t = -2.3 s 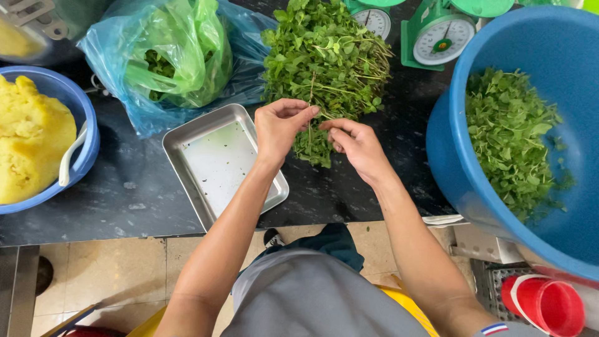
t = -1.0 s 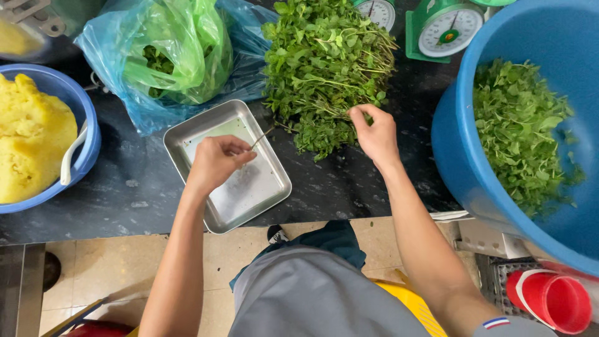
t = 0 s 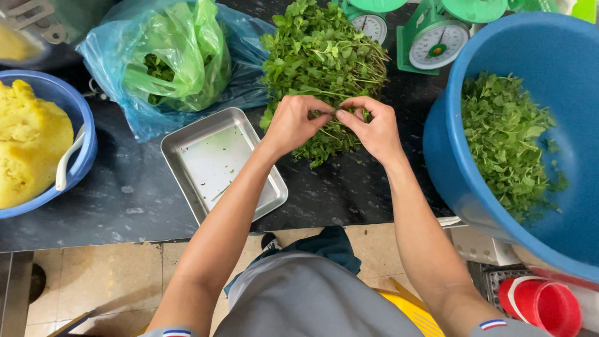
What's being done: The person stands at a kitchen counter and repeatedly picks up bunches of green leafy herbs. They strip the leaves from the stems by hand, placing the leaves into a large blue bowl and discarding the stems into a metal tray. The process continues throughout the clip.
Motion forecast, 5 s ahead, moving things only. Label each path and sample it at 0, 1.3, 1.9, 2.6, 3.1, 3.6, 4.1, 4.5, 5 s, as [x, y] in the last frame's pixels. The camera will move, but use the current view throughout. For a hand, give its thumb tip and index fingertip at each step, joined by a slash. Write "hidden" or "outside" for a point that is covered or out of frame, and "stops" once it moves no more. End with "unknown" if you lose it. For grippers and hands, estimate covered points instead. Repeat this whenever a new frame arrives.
large branched herb sprig: [328, 122] [310, 133] [300, 134] [309, 143] [323, 158] [307, 142] [306, 149] [320, 145] [311, 138]
handful of plucked herb leaves: hidden hidden hidden [359, 128] [354, 128] [348, 128] [342, 128] [355, 136] [333, 143]
left hand: [329, 118]/[331, 108] [317, 75]/[315, 84] [306, 79]/[305, 84] [323, 100]/[323, 112] [341, 116]/[340, 125] [317, 100]/[312, 111] [328, 116]/[316, 118] [320, 94]/[306, 109] [316, 93]/[301, 102]
right hand: [340, 114]/[344, 108] [343, 124]/[334, 123] [322, 134]/[318, 130] [360, 110]/[354, 115] [369, 100]/[362, 107] [336, 121]/[327, 126] [329, 127]/[329, 120] [359, 114]/[354, 117] [314, 141]/[314, 137]

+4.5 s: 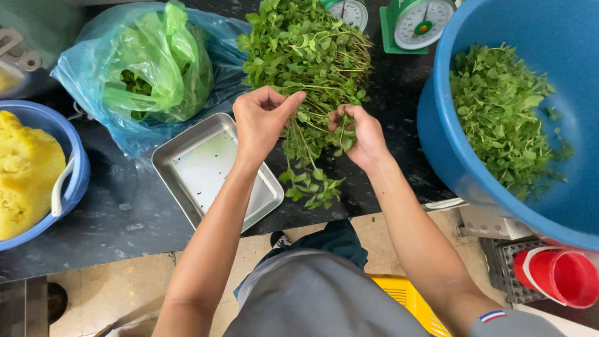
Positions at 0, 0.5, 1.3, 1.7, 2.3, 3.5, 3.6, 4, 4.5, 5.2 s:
large branched herb sprig: [305, 145] [297, 139] [296, 130] [296, 124] [292, 124] [292, 119] [294, 121] [288, 124] [294, 134] [295, 126]
handful of plucked herb leaves: [344, 131] [320, 141] [325, 131] [325, 132] [344, 127] [324, 132] [317, 135] [320, 133] [325, 132] [325, 145]
left hand: [300, 93]/[287, 110] [296, 92]/[283, 102] [301, 120]/[298, 124] [298, 114]/[290, 119] [290, 106]/[286, 117] [291, 101]/[294, 108] [295, 102]/[295, 107] [288, 99]/[294, 113] [293, 113]/[291, 128] [293, 109]/[286, 120]
right hand: [347, 107]/[342, 111] [300, 142]/[301, 137] [316, 133]/[316, 131] [310, 128]/[310, 124] [331, 123]/[322, 116] [303, 130]/[301, 124] [294, 140]/[300, 126] [299, 132]/[295, 127] [303, 134]/[298, 132] [321, 125]/[314, 129]

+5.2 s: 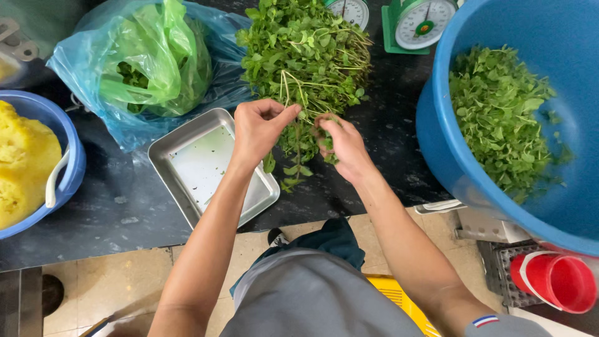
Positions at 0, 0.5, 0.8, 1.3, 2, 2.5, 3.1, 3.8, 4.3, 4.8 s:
large branched herb sprig: [297, 124] [296, 125] [298, 126] [310, 115] [306, 119] [300, 121] [302, 122] [295, 119] [299, 119] [298, 113]
handful of plucked herb leaves: [328, 143] [317, 137] [319, 138] [349, 134] [338, 131] [337, 132] [332, 136] [335, 140] stops
left hand: [295, 106]/[288, 118] [297, 111]/[285, 120] [301, 112]/[290, 120] [314, 100]/[300, 117] [315, 121]/[310, 130] [310, 117]/[299, 123] [314, 126]/[306, 130] [304, 113]/[302, 122] [308, 124]/[308, 133] [309, 120]/[306, 123]
right hand: [323, 123]/[317, 126] [304, 133]/[304, 125] [303, 138]/[306, 129] [336, 124]/[327, 127] [324, 132]/[322, 130] [320, 129]/[319, 123] [320, 138]/[317, 136] [317, 144]/[313, 140] [317, 140]/[308, 142] [328, 131]/[319, 134]

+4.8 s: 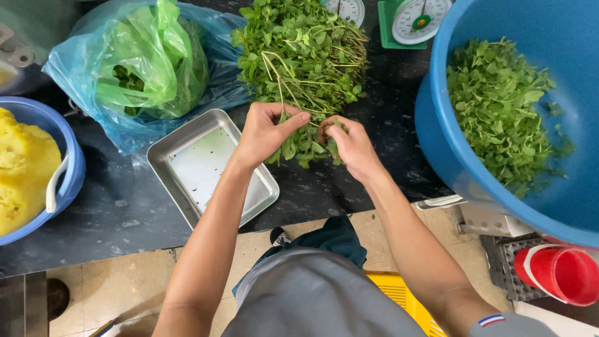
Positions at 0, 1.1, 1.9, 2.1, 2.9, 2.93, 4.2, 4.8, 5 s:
large branched herb sprig: [296, 110] [292, 105] [301, 116] [304, 123] [304, 116] [305, 116] [275, 94] [282, 89] [293, 93]
handful of plucked herb leaves: [334, 139] [334, 122] [324, 130] [327, 132] [331, 129] [331, 129] [334, 135] [348, 122] [333, 129]
left hand: [306, 117]/[304, 120] [293, 102]/[311, 99] [302, 112]/[294, 122] [307, 114]/[303, 115] [306, 113]/[303, 115] [307, 114]/[304, 115] [278, 93]/[286, 96] [285, 93]/[290, 95] [296, 101]/[301, 103]
right hand: [327, 128]/[318, 131] [316, 116]/[313, 109] [307, 126]/[310, 118] [312, 133]/[311, 125] [311, 132]/[309, 130] [311, 131]/[310, 129] [321, 123]/[315, 126] [327, 116]/[327, 123] [315, 123]/[315, 117]

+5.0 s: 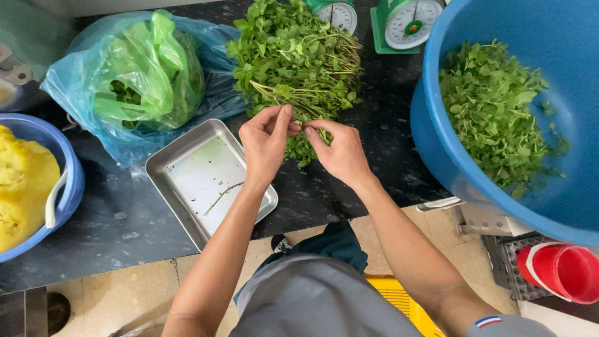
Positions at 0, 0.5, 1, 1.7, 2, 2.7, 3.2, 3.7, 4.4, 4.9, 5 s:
large branched herb sprig: [281, 103] [278, 110] [221, 132] [213, 186] stops
short herb sprig: hidden hidden hidden [309, 129] [288, 113] [297, 144] [294, 136] [299, 136] [294, 133] [290, 121] [290, 121]
handful of plucked herb leaves: [325, 136] [319, 140] [331, 140] [357, 147] [356, 148] [324, 132] [318, 145] [323, 141] [319, 143] [325, 139] [323, 140]
left hand: [288, 109]/[293, 111] [286, 115]/[292, 117] [225, 145]/[226, 153] [309, 130]/[308, 131] [282, 87]/[279, 80] [303, 117]/[304, 117] [289, 108]/[290, 110] [299, 131]/[298, 127] [297, 124]/[296, 121] [290, 116]/[289, 112] [289, 115]/[289, 112]
right hand: [307, 130]/[307, 124] [307, 137]/[308, 132] [330, 113]/[324, 119] [352, 126]/[348, 132] [341, 131]/[336, 132] [306, 133]/[307, 129] [298, 149]/[298, 145] [307, 141]/[304, 141] stops

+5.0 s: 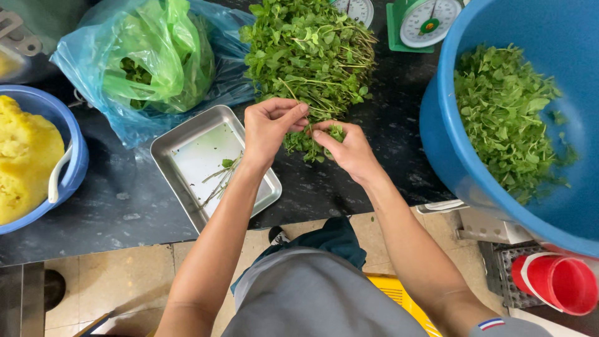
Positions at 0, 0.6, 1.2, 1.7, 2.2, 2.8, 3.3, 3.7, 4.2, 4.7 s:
short herb sprig: [302, 113] [267, 122] [241, 193] hidden hidden hidden hidden hidden hidden hidden
long pale-stemmed herb sprig: hidden hidden [324, 119] [329, 123] [322, 130] [310, 125] [315, 127] [305, 115] [311, 116] [306, 110]
handful of plucked herb leaves: [334, 135] [339, 140] [343, 122] [372, 110] [347, 126] [352, 121] [337, 126] [342, 130] [335, 134] [337, 131]
left hand: [302, 107]/[301, 104] [270, 126]/[270, 126] [270, 149]/[261, 140] [329, 124]/[328, 106] [325, 107]/[323, 98] [318, 105]/[310, 103] [317, 106]/[311, 103] [305, 99]/[302, 96] [315, 118]/[316, 114] [309, 109]/[303, 105]
right hand: [315, 135]/[312, 134] [333, 125]/[329, 125] [334, 123]/[337, 118] [350, 103]/[354, 98] [325, 125]/[323, 122] [335, 124]/[328, 121] [321, 129]/[322, 125] [327, 133]/[316, 132] [320, 138]/[319, 133] [321, 129]/[317, 124]

